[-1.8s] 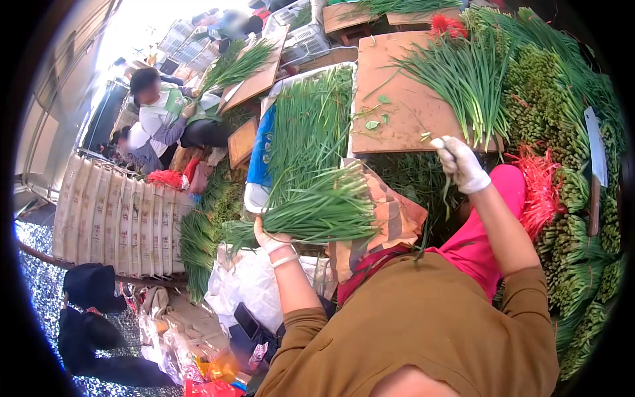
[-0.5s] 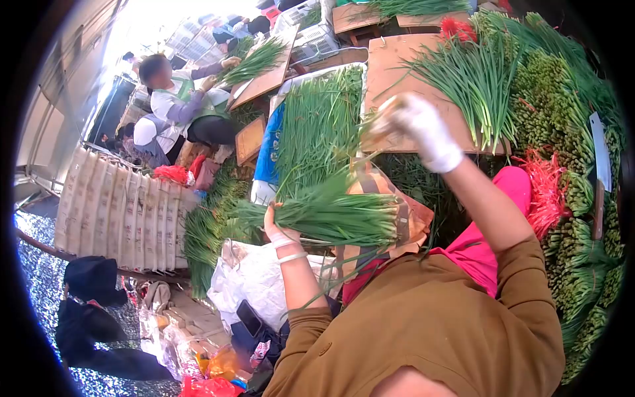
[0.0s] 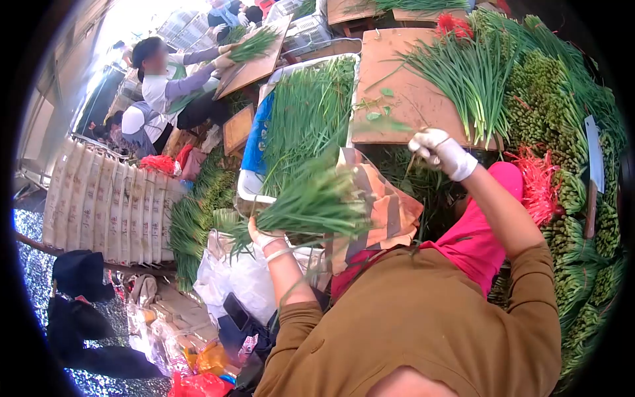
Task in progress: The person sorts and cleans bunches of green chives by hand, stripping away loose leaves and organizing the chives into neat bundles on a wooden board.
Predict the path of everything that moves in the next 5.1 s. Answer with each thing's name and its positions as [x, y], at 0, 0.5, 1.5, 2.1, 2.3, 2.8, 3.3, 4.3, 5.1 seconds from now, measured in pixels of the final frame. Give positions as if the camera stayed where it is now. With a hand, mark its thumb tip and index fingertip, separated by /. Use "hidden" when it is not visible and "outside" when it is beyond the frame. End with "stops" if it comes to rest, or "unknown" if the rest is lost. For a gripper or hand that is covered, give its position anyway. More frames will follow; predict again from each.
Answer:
bunch of green chives: [308, 206] [315, 192] [298, 191] [286, 204] [287, 206] [303, 199] [336, 177] [331, 199] [338, 202]
left hand: [254, 215]/[263, 206] [255, 209]/[267, 197] [263, 172]/[254, 153] [232, 183]/[229, 167] [215, 194]/[213, 184] [229, 182]/[226, 165] [253, 169]/[260, 162] [276, 208]/[282, 206] [284, 218]/[296, 206]
right hand: [407, 151]/[405, 158] [410, 152]/[402, 155] [452, 128]/[454, 129] [416, 181]/[412, 171] [440, 167]/[432, 153] [370, 178]/[368, 168] [447, 184]/[437, 187] [378, 192]/[391, 189] [436, 173]/[428, 177]

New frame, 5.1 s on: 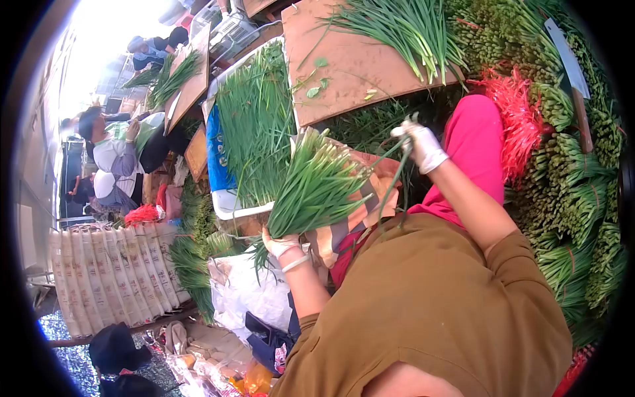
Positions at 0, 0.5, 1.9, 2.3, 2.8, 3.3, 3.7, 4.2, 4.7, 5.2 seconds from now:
bunch of green chives: [310, 191] [310, 199] [301, 212] [293, 217] [290, 219] [311, 206] [308, 205] [302, 205] [307, 203] [310, 203]
left hand: [262, 227]/[270, 211] [254, 230]/[259, 223] [240, 231]/[238, 224] [238, 227]/[233, 219] [237, 232]/[232, 221] [255, 234]/[263, 219] [257, 236]/[264, 224] [247, 240]/[256, 224] [256, 242]/[264, 227] [262, 242]/[267, 228]
right hand: [396, 128]/[389, 135] [378, 127]/[374, 135] [372, 135]/[377, 139] [336, 173]/[332, 162] [349, 160]/[340, 153] [369, 161]/[365, 154] [385, 190]/[385, 184] [354, 192]/[364, 180] [379, 154]/[379, 159] [394, 172]/[396, 169]

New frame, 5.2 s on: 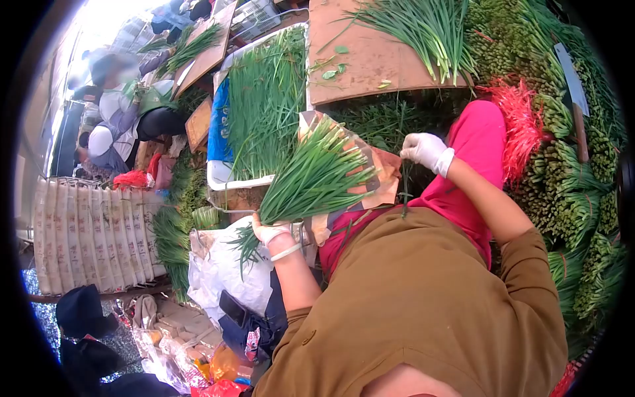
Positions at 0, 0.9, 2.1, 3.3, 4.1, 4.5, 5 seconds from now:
bunch of green chives: [309, 181] [308, 182] [309, 184] [305, 188] [300, 188] [290, 190] [259, 189]
left hand: [252, 213]/[260, 200] [252, 213]/[261, 199] [251, 211]/[260, 200] [252, 211]/[262, 200] [244, 212]/[250, 206] [226, 211]/[231, 206] [207, 197]/[206, 188]
right hand: [399, 157]/[401, 155] [397, 172]/[401, 170] [369, 125]/[369, 123] [386, 142]/[388, 141] [344, 158]/[350, 150] [345, 123]/[346, 131] [420, 204]/[412, 196]

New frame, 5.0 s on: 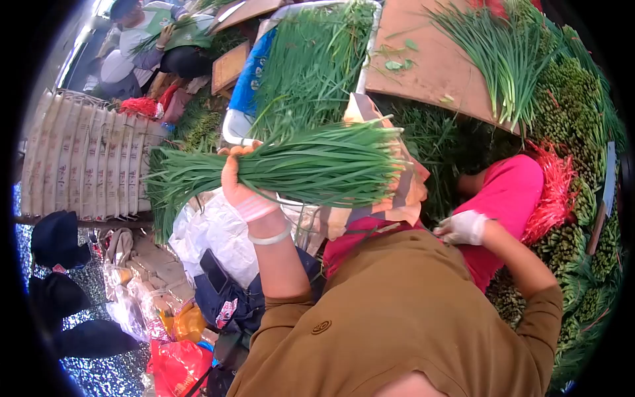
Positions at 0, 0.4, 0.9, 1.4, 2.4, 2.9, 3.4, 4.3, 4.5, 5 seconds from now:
bunch of green chives: [293, 169] [271, 167] outside [530, 113] [513, 139] [507, 140] [511, 150] [498, 146] stops
left hand: [228, 161]/[230, 149] [236, 165]/[216, 125] [387, 5]/outside outside [457, 97]/[461, 88] [488, 189]/[503, 182] [441, 162]/[449, 151] [464, 196]/[475, 188] [475, 200]/[484, 193] [462, 203]/[481, 192]
right hand: [440, 231]/[434, 219] [456, 118]/[447, 78] [396, 128]/[432, 17] [566, 87]/[544, 55] [550, 116]/[533, 91] [540, 116]/[525, 97] [549, 123]/[532, 95] [534, 114]/[516, 91] [530, 111]/[510, 88] [525, 116]/[506, 94]

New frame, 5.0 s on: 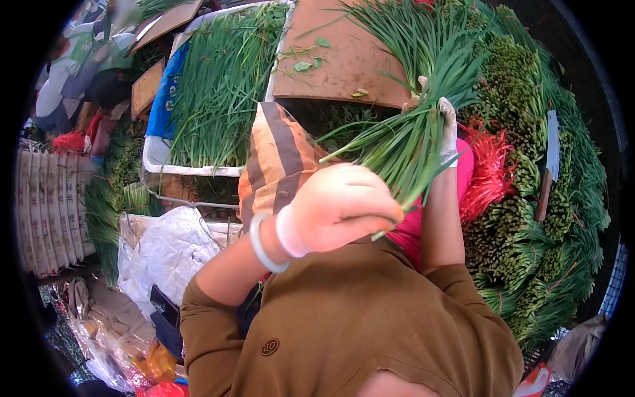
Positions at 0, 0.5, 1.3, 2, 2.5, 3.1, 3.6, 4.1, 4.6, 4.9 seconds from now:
bunch of green chives: [415, 139] [417, 143] [412, 139] [412, 144] [423, 151] [485, 138] [486, 48] [420, 49] stops
left hand: [369, 217]/[389, 203] [311, 179]/[316, 160] [364, 172]/[371, 158] [352, 145]/[355, 143] [331, 133]/[338, 121] [377, 193]/[377, 190] [371, 85]/[371, 66] [342, 79]/[343, 65] [286, 139]/[290, 124] [192, 125]/[186, 118]
right hand: [445, 102]/[423, 81] [453, 106]/[433, 86] [442, 101]/[420, 83] [440, 102]/[417, 80] [463, 108]/[436, 79] [526, 99]/[500, 65] [480, 15]/[473, 16] [434, 26]/[444, 13] [334, 79]/[333, 72] [332, 80]/[327, 67]

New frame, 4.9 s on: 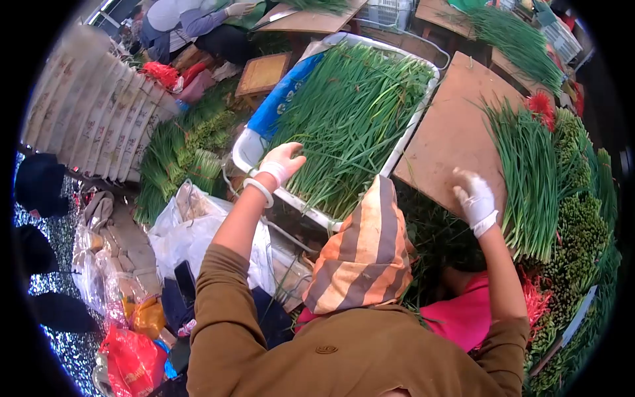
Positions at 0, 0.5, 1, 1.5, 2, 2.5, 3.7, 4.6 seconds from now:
bunch of green chives with yellowed leaves: hidden hidden [401, 108] [385, 100] [351, 120] [400, 50] [474, 150] [470, 146]
left hand: [305, 158]/[300, 144] [411, 78]/[388, 57] [428, 74]/[414, 65] [402, 57]/[389, 46] [355, 83]/[341, 64] [471, 48]/[462, 2] [473, 188]/[481, 185] [472, 187]/[482, 183]
right hand: [453, 194]/[455, 179] [462, 187]/[471, 162] [464, 186]/[467, 165] [467, 186]/[469, 167] [458, 181]/[458, 162] [427, 81]/[443, 35] [500, 136]/[497, 131] [479, 113]/[478, 117]

